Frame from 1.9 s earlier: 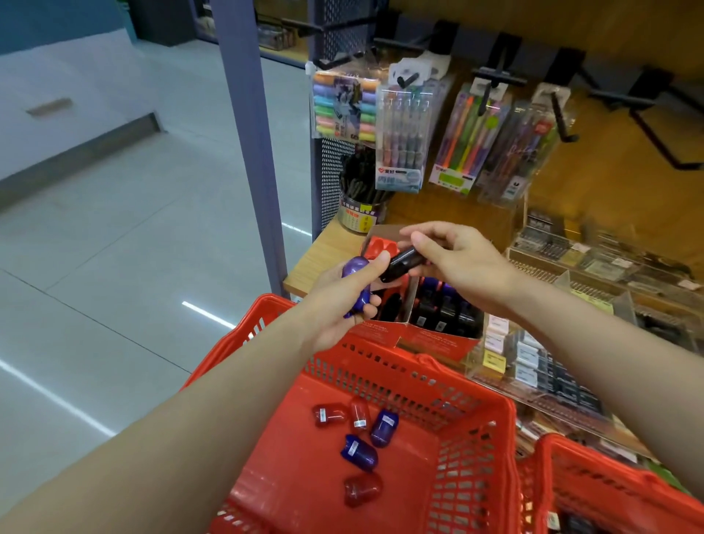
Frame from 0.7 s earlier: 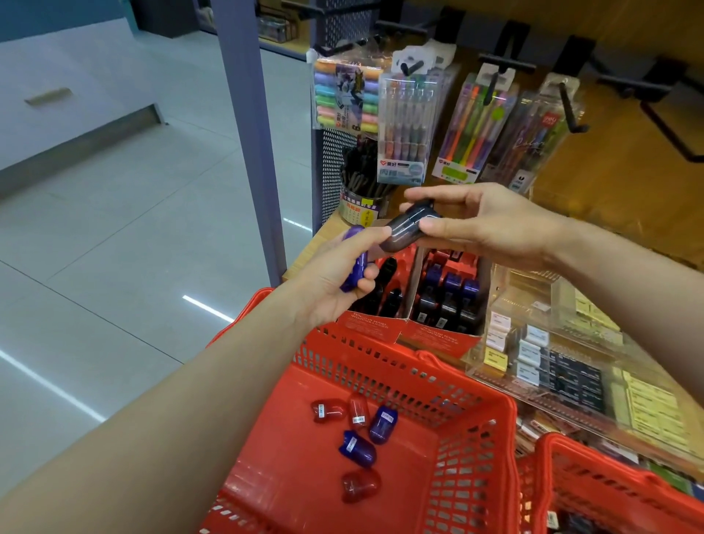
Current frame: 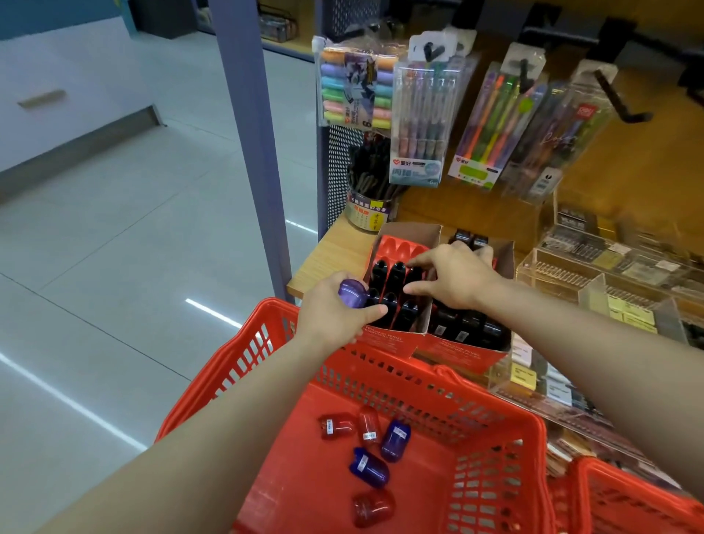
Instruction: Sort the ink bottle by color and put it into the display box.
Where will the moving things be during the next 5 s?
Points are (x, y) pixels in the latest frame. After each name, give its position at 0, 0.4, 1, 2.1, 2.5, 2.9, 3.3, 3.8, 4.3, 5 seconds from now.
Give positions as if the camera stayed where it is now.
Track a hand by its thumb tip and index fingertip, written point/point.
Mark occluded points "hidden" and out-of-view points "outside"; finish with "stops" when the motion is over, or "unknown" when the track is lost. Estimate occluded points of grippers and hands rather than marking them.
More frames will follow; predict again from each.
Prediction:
blue ink bottle: (352, 293) (347, 292) (346, 289) (416, 227) (399, 238) (388, 248) stops
blue ink bottle: (370, 467) (370, 467) (370, 467) (370, 467) (370, 467) (370, 467) (370, 467) (370, 467) (366, 466) (335, 424)
left hand: (386, 302)/(363, 288) (376, 295)/(355, 284) (381, 294)/(360, 286) (412, 257)/(407, 224) (376, 295)/(372, 276) (378, 298)/(373, 277) (378, 296)/(373, 277) (314, 417)/(312, 410) (349, 470)/(340, 461) (341, 421)/(345, 420)
right hand: (401, 282)/(406, 256) (394, 273)/(401, 251) (383, 276)/(393, 261) (399, 241)/(404, 227) (386, 241)/(396, 219) (380, 245)/(387, 235) (381, 246)/(388, 239) (396, 461)/(385, 447) (365, 475)/(371, 451) (388, 423)/(411, 437)

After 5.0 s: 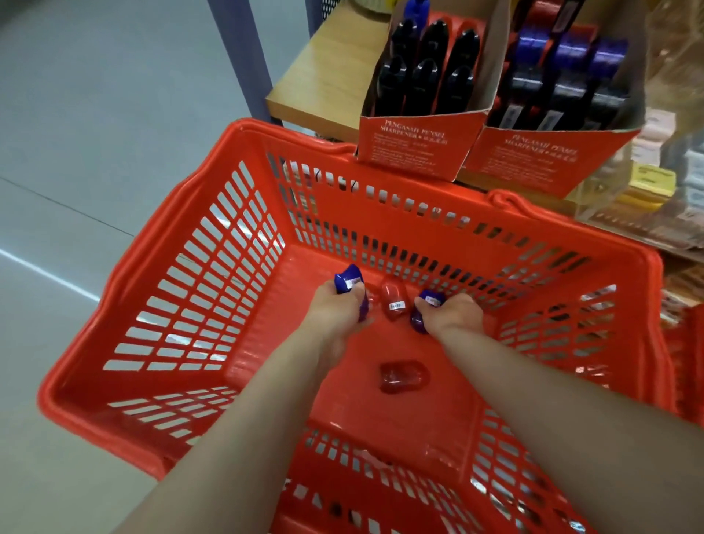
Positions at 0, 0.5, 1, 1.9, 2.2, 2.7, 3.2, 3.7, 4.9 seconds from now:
blue ink bottle: (427, 309) (421, 272) outside (445, 7) stops
blue ink bottle: (352, 290) (329, 214) outside (385, 4) outside outside (476, 15) stops
red ink bottle: (372, 297) (372, 297) (372, 297) (372, 297) (372, 297) (372, 297) (372, 297) (372, 297) (323, 275)
red ink bottle: (404, 377) (404, 377) (404, 377) (404, 377) (404, 377) (404, 377) (404, 377) (404, 377) (396, 301)
left hand: (359, 287)/(363, 286) (389, 229)/(362, 220) (485, 45)/outside (403, 24)/outside (397, 8)/outside (436, 68)/(430, 11) (435, 68)/(428, 18) (330, 219)/(327, 214) (334, 277)/(338, 275)
right hand: (417, 294)/(443, 309) (407, 274)/(423, 252) outside (433, 12)/outside outside outside (464, 22)/outside (399, 307)/(377, 295) (396, 288)/(421, 292)

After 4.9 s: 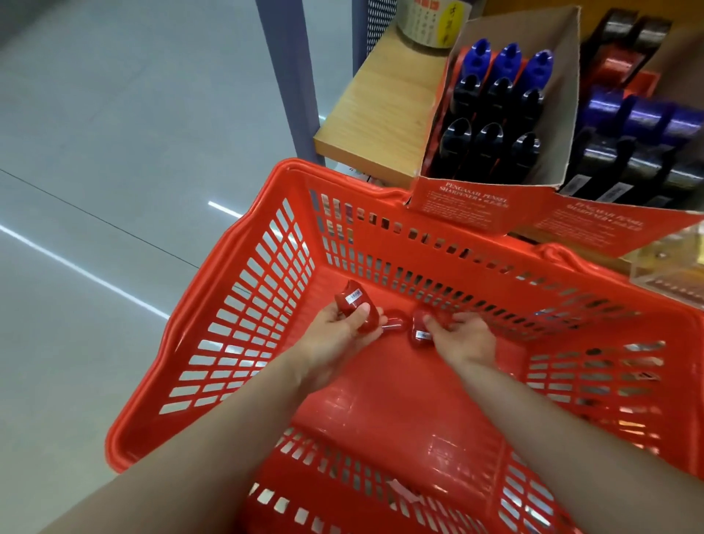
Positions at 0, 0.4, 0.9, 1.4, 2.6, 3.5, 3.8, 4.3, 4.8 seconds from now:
red ink bottle: (356, 304) (341, 299) (308, 307) (329, 285) (431, 89) (416, 71) (428, 42) (428, 44) (423, 106)
red ink bottle: (393, 324) (393, 324) (393, 324) (404, 314) outside hidden hidden (486, 33) (486, 33)
red ink bottle: (425, 328) (408, 326) (340, 309) (354, 304) (466, 89) (458, 65) (496, 16) outside (515, 31)
left hand: (368, 308)/(372, 306) (359, 305)/(356, 303) (349, 315)/(340, 304) (366, 308)/(360, 291) (487, 99)/(444, 75) (485, 71)/(456, 47) (501, 61)/(487, 26) (505, 47)/(478, 23) (482, 117)/(462, 85)
right hand: (426, 316)/(450, 319) (393, 330)/(408, 299) (390, 331)/(397, 297) (385, 324)/(399, 303) outside outside outside outside (503, 29)/outside

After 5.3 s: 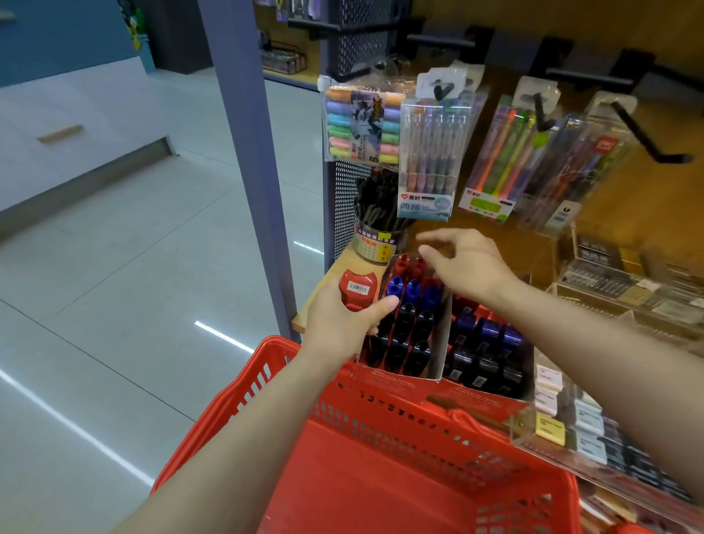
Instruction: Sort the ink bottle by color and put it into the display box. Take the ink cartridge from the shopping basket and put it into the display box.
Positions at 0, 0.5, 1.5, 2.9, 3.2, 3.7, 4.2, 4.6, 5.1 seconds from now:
red ink bottle: (357, 290) (411, 292) (440, 272) (450, 276) stops
left hand: (395, 298)/(375, 286) (417, 318)/(410, 277) (397, 326)/(397, 285) outside outside outside outside outside outside
right hand: (419, 245)/(417, 234) (414, 275)/(420, 261) (432, 271)/(430, 259) outside outside outside outside outside outside

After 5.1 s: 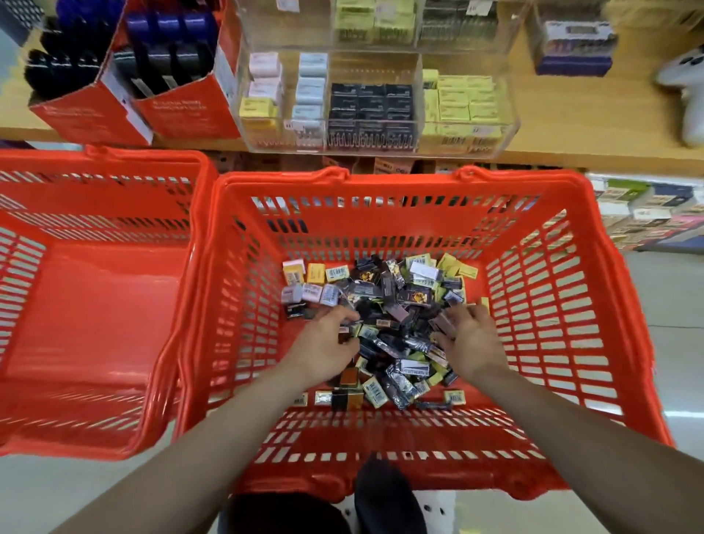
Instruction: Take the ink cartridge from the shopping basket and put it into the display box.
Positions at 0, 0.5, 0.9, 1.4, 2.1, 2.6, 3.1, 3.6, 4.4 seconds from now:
bunch of small black cartridge packs: hidden (394, 301) (362, 276) (352, 306) (344, 303) (352, 279) (318, 283) (344, 202) hidden
small black cartridge pack: hidden hidden hidden hidden hidden hidden (386, 283) (459, 235) hidden
left hand: (358, 335)/(360, 314) (409, 288)/(404, 280) (372, 255)/(378, 253) (368, 287)/(368, 281) (356, 287)/(354, 282) (366, 266)/(351, 266) (335, 263)/(315, 267) (386, 199)/(384, 162) unknown
right hand: (437, 332)/(448, 311) (394, 313)/(400, 302) (463, 309)/(457, 300) (445, 300)/(455, 290) (417, 307)/(421, 285) (367, 293)/(373, 267) (380, 289)/(393, 265) (438, 228)/(422, 205) unknown

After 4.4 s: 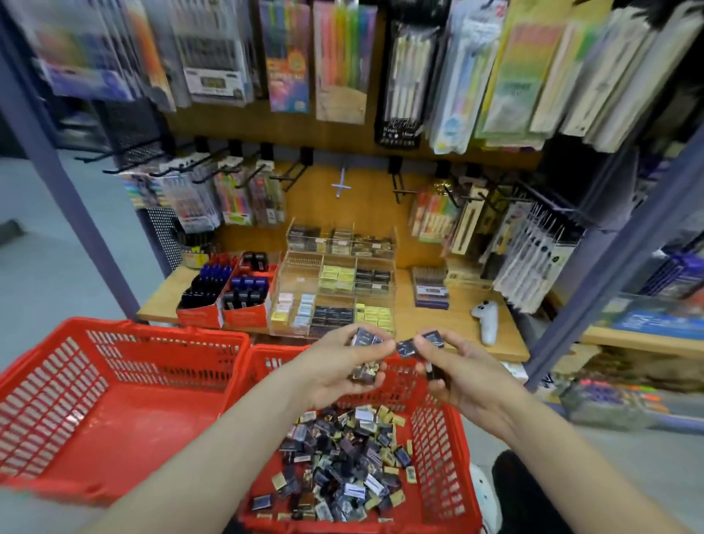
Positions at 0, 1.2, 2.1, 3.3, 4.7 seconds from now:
bunch of small black cartridge packs: (366, 355) (324, 340) (324, 290) (325, 288) (331, 263)
small black cartridge pack: (430, 341) (388, 328) (389, 282) (354, 277) (363, 243)
left hand: (399, 346)/(395, 341) (359, 322)/(357, 321) (341, 274)/(338, 274) (348, 269)/(346, 271) (347, 250)/(344, 253)
right hand: (411, 342)/(410, 338) (366, 326)/(369, 311) (386, 286)/(387, 280) (353, 273)/(359, 263) (365, 248)/(366, 239)

